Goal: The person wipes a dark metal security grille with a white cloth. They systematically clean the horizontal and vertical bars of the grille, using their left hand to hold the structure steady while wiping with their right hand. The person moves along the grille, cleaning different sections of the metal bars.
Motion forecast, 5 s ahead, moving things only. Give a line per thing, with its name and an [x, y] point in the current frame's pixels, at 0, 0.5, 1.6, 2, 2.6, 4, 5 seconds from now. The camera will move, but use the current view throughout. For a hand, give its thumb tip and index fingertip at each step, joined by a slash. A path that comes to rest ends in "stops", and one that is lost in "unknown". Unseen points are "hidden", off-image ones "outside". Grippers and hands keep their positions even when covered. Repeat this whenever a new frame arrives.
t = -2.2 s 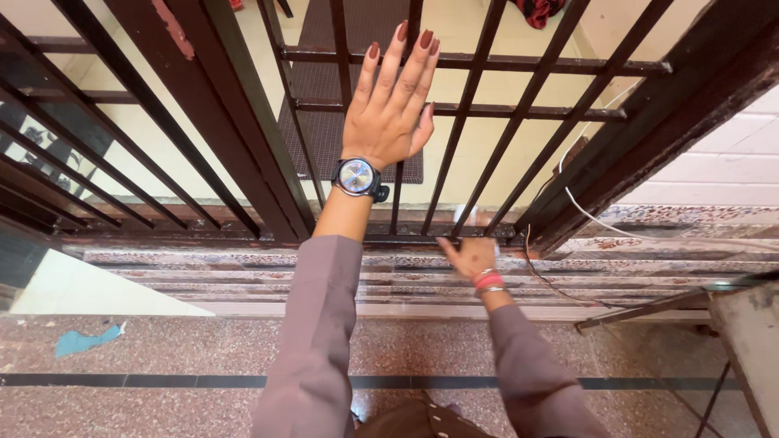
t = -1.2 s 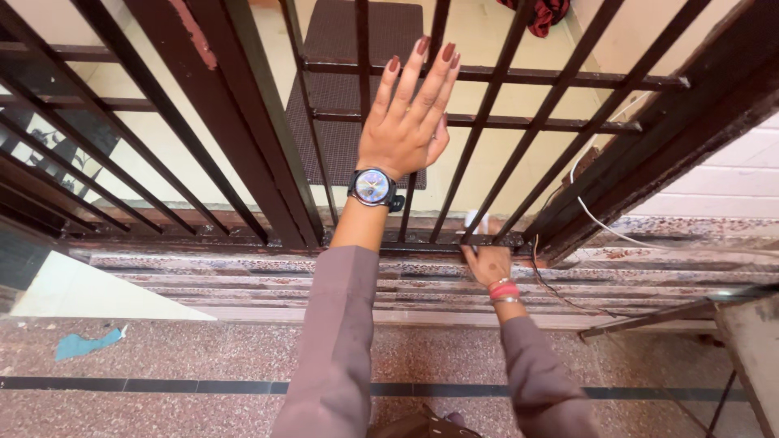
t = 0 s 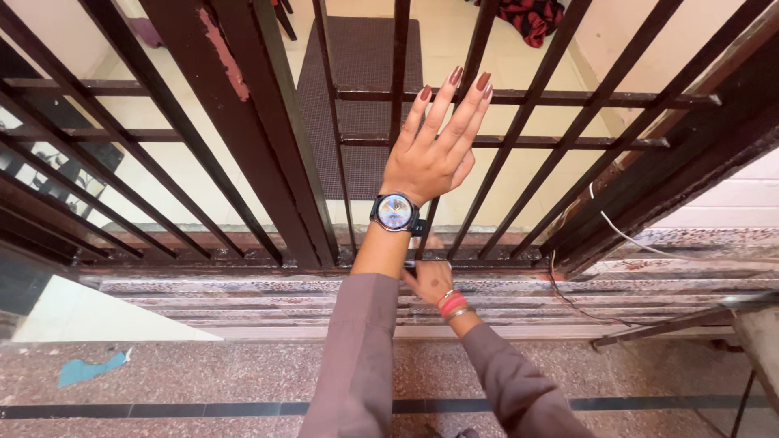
white cloth: [426, 251] [363, 239] [394, 257] [405, 263] [502, 251] [402, 270] [482, 255]
left hand: [465, 137]/[486, 88] [463, 137]/[485, 88] [451, 140]/[487, 93] [447, 141]/[476, 93] [445, 140]/[478, 92] [460, 141]/[491, 93] [444, 137]/[478, 86]
right hand: [399, 273]/[416, 249] [368, 286]/[374, 279] [370, 292]/[370, 277] [392, 293]/[407, 259] [482, 275]/[507, 241] [360, 287]/[356, 271] [463, 277]/[485, 243]

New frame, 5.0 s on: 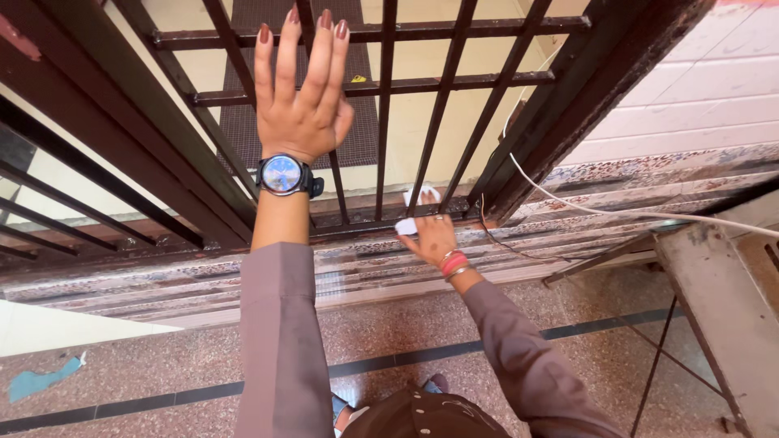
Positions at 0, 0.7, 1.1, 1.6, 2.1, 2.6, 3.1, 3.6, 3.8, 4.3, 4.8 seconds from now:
white cloth: [415, 211] [426, 206] [359, 232] [350, 226] [341, 219] [426, 208] [415, 209] [344, 220] [356, 232] [381, 220] [406, 208]
right hand: [399, 235]/[417, 198] [400, 232]/[427, 198] [346, 258]/[360, 225] [303, 263]/[294, 246] [338, 237]/[342, 217] [420, 221]/[426, 201] [410, 221]/[419, 197] [349, 241]/[344, 215] [318, 253]/[321, 248] [315, 258]/[313, 250] [415, 235]/[409, 217]

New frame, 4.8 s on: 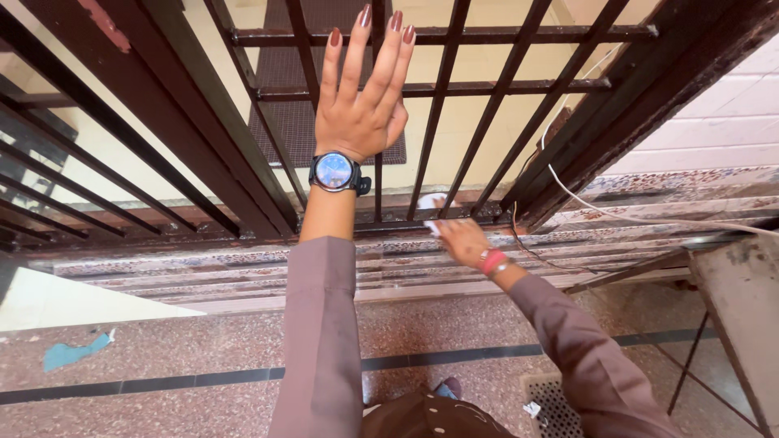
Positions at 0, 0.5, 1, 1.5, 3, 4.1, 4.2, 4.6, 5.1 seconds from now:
white cloth: [431, 212] [459, 220] [447, 226] [446, 214] hidden hidden [369, 241] [439, 216] [454, 211]
left hand: [376, 91]/[402, 34] [381, 94]/[405, 37] [382, 96]/[400, 42] [378, 99]/[399, 45] [386, 101]/[404, 52] [384, 103]/[397, 56] [383, 102]/[397, 57] [390, 101]/[401, 57] [383, 100]/[400, 52]
right hand: [438, 239]/[433, 220] [453, 237]/[462, 215] [443, 237]/[450, 212] [441, 223]/[441, 206] [358, 246]/[362, 244] [355, 252]/[357, 243] [361, 248]/[369, 236] [427, 234]/[443, 222] [441, 225]/[457, 200]

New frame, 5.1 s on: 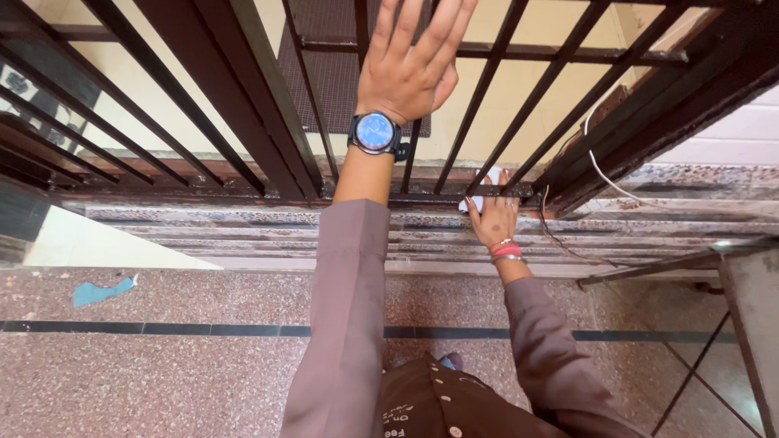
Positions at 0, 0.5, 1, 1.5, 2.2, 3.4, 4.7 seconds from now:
white cloth: [483, 187] [425, 191] [345, 178] [343, 176] [437, 190] [405, 197] [396, 199]
left hand: [435, 56]/[463, 1] [434, 56]/[467, 1] [438, 56]/outside [437, 57]/[469, 4] [440, 56]/[470, 2] [438, 51]/outside [440, 51]/outside
right hand: [469, 200]/[488, 176] [416, 204]/[431, 179] [356, 216]/[358, 208] [349, 212]/[354, 207] [432, 208]/[438, 189] [403, 218]/[405, 196] [403, 221]/[398, 198]

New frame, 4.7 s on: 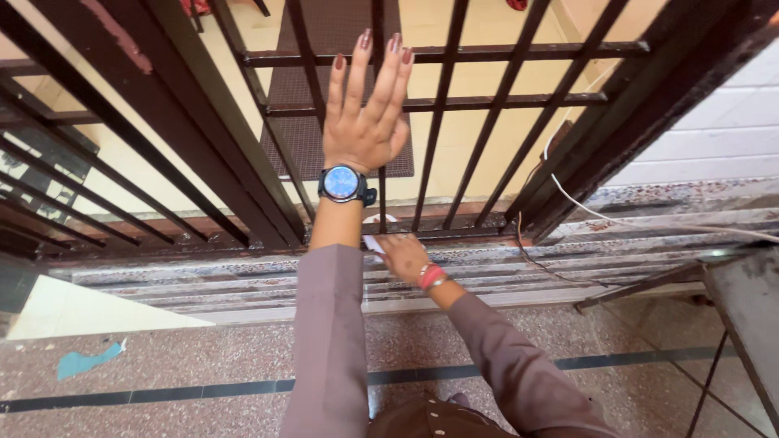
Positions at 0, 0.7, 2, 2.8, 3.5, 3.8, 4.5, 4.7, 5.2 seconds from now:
white cloth: [375, 237] [558, 180] [515, 141] [494, 179] [476, 206] [524, 130] [470, 214] [467, 212] [514, 203]
left hand: [384, 106]/[406, 51] [373, 104]/[389, 42] [372, 109]/[381, 45] [371, 99]/[390, 40] [374, 102]/[381, 41] [375, 101]/[381, 39] [375, 104]/[384, 44] [373, 103]/[383, 43] [376, 106]/[389, 51]
right hand: [383, 257]/[377, 236] [556, 209]/[577, 175] [505, 136]/[509, 129] [487, 169]/[490, 168] [470, 195]/[473, 191] [517, 124]/[527, 107] [463, 202]/[472, 194] [461, 204]/[472, 194] [512, 205]/[532, 187]

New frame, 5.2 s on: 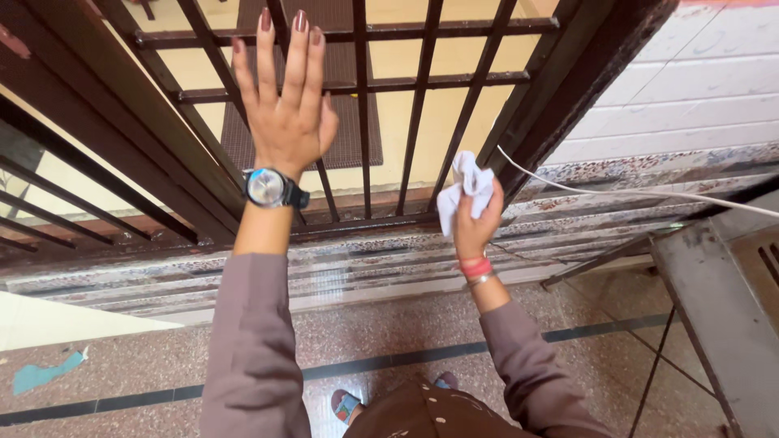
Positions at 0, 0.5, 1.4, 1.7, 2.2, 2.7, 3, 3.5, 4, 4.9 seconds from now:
white cloth: [466, 189] [415, 142] [420, 144] [415, 156] [427, 106] [419, 150] [417, 164] [414, 185] [415, 165] [429, 108]
left hand: [311, 95]/[313, 38] [405, 220]/[404, 193] [420, 155]/[408, 128] [422, 161]/[410, 141] [428, 118]/[420, 93] [418, 155]/[413, 141] [417, 168]/[411, 157] [413, 190]/[407, 180] [419, 170]/[410, 158] [422, 115]/[411, 112]
right hand: [464, 191]/[482, 172] [417, 157]/[427, 147] [441, 88]/[479, 39] [431, 82]/[486, 23] [450, 70]/[485, 16] stops

